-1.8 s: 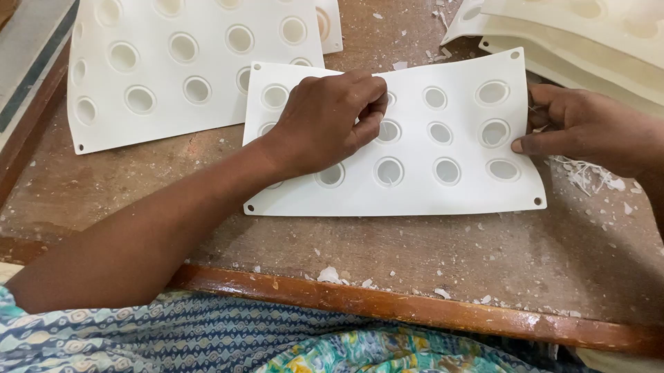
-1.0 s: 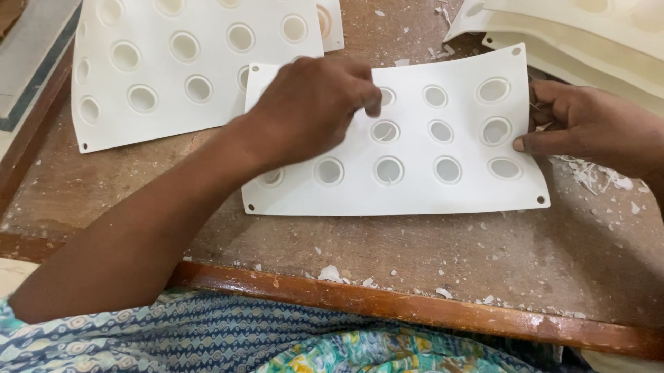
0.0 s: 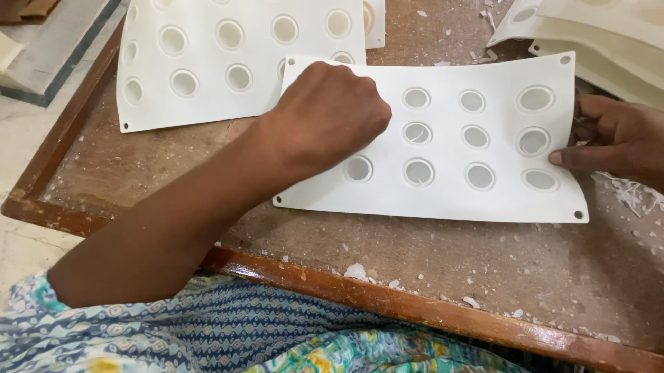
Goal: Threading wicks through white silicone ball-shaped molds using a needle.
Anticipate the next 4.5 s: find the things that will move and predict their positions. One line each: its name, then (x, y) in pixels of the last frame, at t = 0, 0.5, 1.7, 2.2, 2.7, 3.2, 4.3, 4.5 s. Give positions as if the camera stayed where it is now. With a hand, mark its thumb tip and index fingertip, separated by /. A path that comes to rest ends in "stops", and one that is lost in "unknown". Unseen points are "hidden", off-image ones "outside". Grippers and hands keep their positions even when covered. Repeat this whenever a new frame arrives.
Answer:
white silicone ball mold: (425, 140) (421, 140) (459, 95) (429, 141) (429, 137) (431, 137) (411, 162) (409, 168)
left hand: (350, 118)/(337, 128) (337, 118)/(332, 124) (337, 57)/(321, 68) (309, 176)/(313, 154) (311, 178)/(316, 157) (312, 154)/(317, 143) (399, 118)/(381, 88) (407, 119)/(395, 96)
right hand: (557, 159)/(546, 126) (550, 161)/(547, 117) (624, 84)/(628, 88) (554, 144)/(559, 138) (563, 142)/(559, 132) (568, 137)/(567, 130) (565, 166)/(553, 145) (560, 152)/(586, 113)

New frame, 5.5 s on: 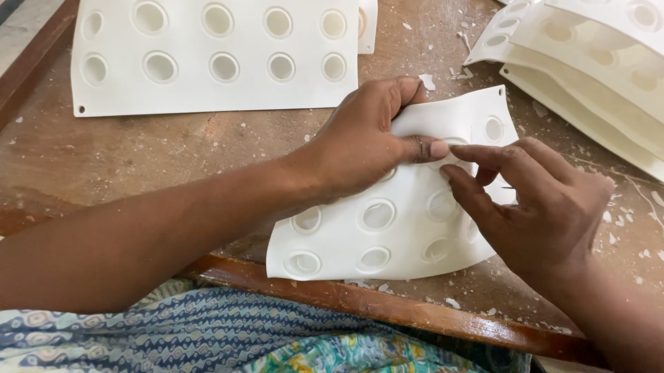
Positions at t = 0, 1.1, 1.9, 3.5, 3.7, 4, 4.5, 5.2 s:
white silicone ball mold: (218, 41) (218, 41) (218, 41) (218, 41) (218, 41) (228, 85) (408, 222) (409, 221)
left hand: (448, 149)/(440, 129) (451, 150)/(441, 136) (300, 159)/(300, 126) (411, 76)/(409, 48) (341, 92)/(332, 52) (352, 121)/(362, 95) (493, 208)/(531, 191) (355, 135)/(350, 112)
right hand: (450, 165)/(465, 150) (466, 154)/(474, 152) (509, 158)/(518, 154) (618, 108)/(620, 106) (532, 169)/(534, 158) (511, 186)/(512, 181) (543, 168)/(543, 162) (547, 231)/(540, 193)

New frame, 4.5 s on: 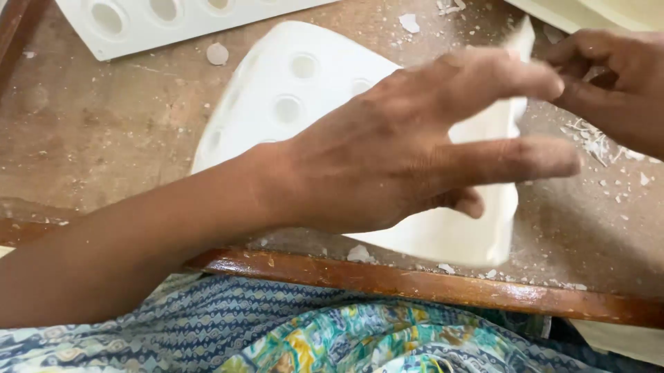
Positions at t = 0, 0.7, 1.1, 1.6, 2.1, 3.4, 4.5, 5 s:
white silicone ball mold: (358, 140) (402, 161) (423, 159) (434, 126) stops
long metal needle: hidden hidden hidden hidden hidden (451, 108) (439, 59) (434, 82)
left hand: (454, 115)/(492, 85) (325, 67)/(319, 43) (336, 50)/(331, 12) (486, 139)/(483, 90) (457, 126)/(472, 98) (444, 71)/(443, 65) (441, 61)/(442, 76) (436, 89)/(439, 99)
right hand: (544, 83)/(546, 76) (550, 156)/(546, 116) (564, 92)/(585, 46) (496, 123)/(463, 144) (462, 150)/(464, 160) (484, 140)/(466, 145) (470, 145)/(466, 148) (655, 56)/(660, 31)

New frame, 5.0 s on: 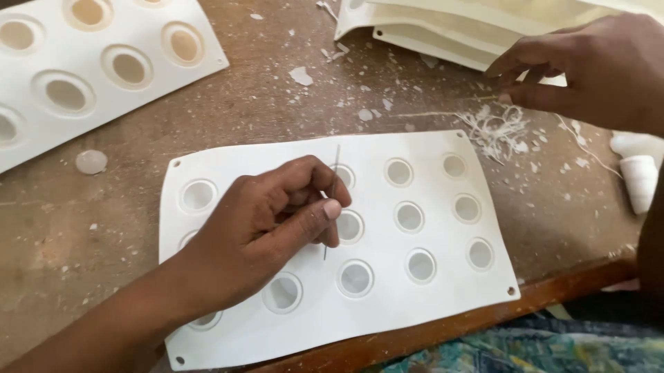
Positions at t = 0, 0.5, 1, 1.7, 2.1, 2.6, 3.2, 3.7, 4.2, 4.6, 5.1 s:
long metal needle: (332, 202) (301, 222) (316, 216) (311, 220) (314, 219) (324, 203) (319, 178) (328, 182) (319, 181) (331, 193) (335, 198)
short white wick string: hidden hidden hidden hidden (484, 117) (500, 84) (360, 214) (356, 201) (354, 195) (374, 188) (375, 192)
left hand: (336, 212)/(343, 214) (292, 231)/(293, 225) (317, 225)/(309, 224) (316, 232)/(312, 229) (317, 232)/(312, 227) (328, 218)/(327, 216) (323, 211)/(315, 199) (332, 211)/(318, 205) (328, 211)/(318, 201) (331, 216)/(328, 208) (332, 220)/(328, 215)
right hand: (507, 100)/(502, 75) (596, 88)/(596, 77) (543, 101)/(536, 91) (486, 119)/(479, 109) (481, 114)/(480, 105) (499, 67)/(501, 76) (356, 199)/(346, 201) (365, 194)/(345, 189) (363, 195)/(351, 193) (374, 169)/(362, 166) (370, 174)/(364, 175)

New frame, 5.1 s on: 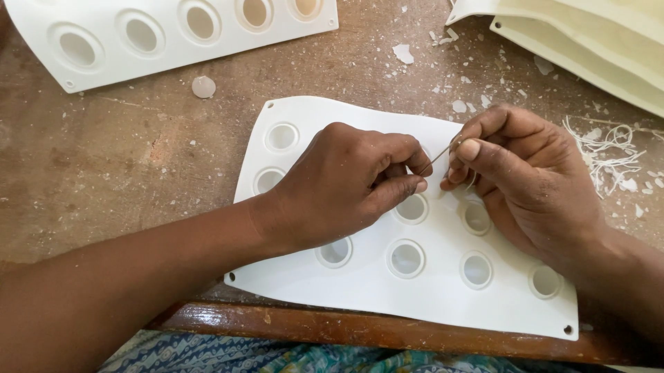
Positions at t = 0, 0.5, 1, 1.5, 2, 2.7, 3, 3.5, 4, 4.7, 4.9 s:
long metal needle: (431, 163) (429, 166) (428, 166) (428, 166) (417, 187) (418, 187) (419, 188) (419, 190) stops
short white wick string: (471, 169) (470, 171) (470, 170) (467, 169) (459, 166) (454, 157) (452, 149) (453, 150) (457, 153) (466, 159) (467, 156)
left hand: (422, 183)/(417, 179) (420, 186)/(418, 179) (422, 187)/(417, 180) (421, 185)/(416, 178) (441, 154)/(439, 132) (455, 154)/(443, 125) (436, 126)/(414, 125) (438, 149)/(420, 145) (445, 133)/(439, 116) (452, 148)/(438, 138) (450, 153)/(432, 144)
right hand: (471, 150)/(464, 149) (469, 149)/(462, 148) (471, 147)/(464, 147) (473, 145)/(463, 146) (472, 154)/(455, 150) (451, 178)/(439, 167) (456, 169)/(445, 163) (457, 170)/(440, 165) (459, 167)/(448, 167) (454, 168)/(440, 168) (459, 173)/(443, 172)

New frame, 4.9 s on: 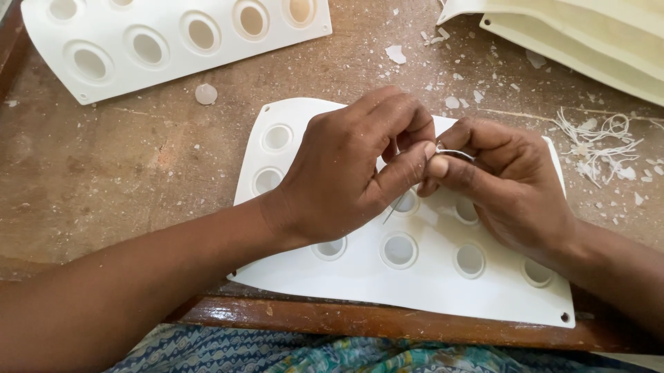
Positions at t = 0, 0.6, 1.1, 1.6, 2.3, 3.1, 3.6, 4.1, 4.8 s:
short white wick string: (449, 151) (416, 141) (415, 147) (413, 143) (404, 147) (412, 158) (409, 147) (407, 153) (408, 154)
left hand: (431, 149)/(414, 141) (410, 141)/(396, 138) (424, 148)/(404, 144) (424, 147)/(411, 141) (427, 148)/(409, 147) (414, 160)/(397, 154) (417, 155)/(409, 143) (404, 151)/(390, 148) (409, 162)/(393, 158)
right hand: (444, 168)/(429, 168) (459, 150)/(444, 166) (443, 156)/(430, 156) (442, 159)/(429, 157) (434, 172)/(424, 176) (429, 180)/(415, 178) (431, 172)/(420, 176) (450, 157)/(440, 170) (438, 159)/(429, 156)

